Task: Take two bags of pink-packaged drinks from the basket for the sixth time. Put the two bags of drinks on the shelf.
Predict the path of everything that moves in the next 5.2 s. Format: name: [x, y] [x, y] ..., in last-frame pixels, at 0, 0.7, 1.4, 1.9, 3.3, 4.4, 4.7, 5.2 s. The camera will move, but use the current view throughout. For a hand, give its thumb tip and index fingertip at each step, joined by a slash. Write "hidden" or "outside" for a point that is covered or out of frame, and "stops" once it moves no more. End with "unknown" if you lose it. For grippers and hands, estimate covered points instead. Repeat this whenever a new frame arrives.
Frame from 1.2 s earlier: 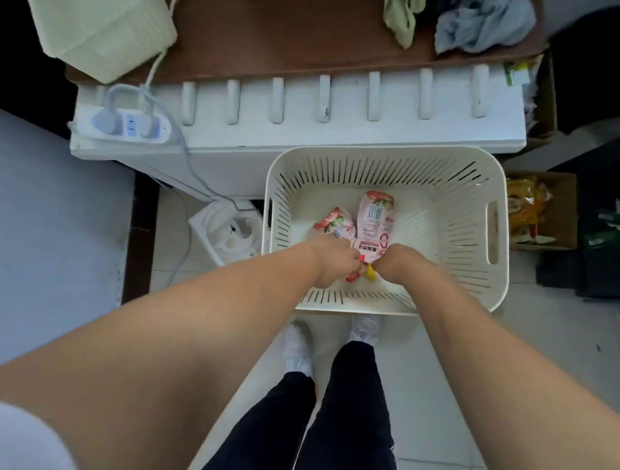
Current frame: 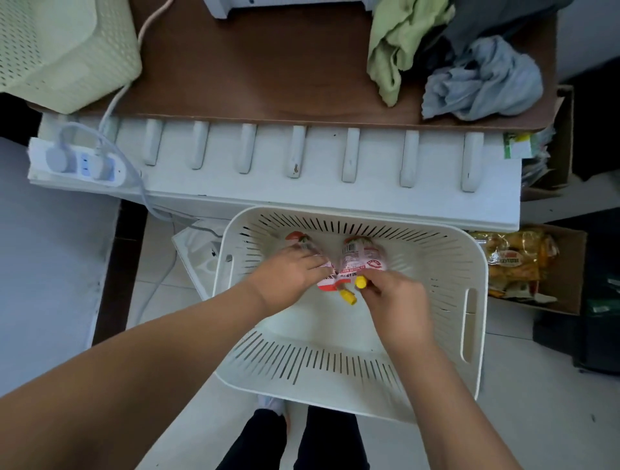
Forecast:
pink spouted pouch with yellow cap: [322, 266] [358, 174] hidden hidden hidden hidden hidden hidden
pink spouted pouch with yellow cap: [362, 260] [597, 143] hidden hidden hidden hidden hidden hidden
left hand: [303, 277]/[325, 269] [312, 142]/[371, 96] unknown
right hand: [365, 291]/[358, 283] outside unknown

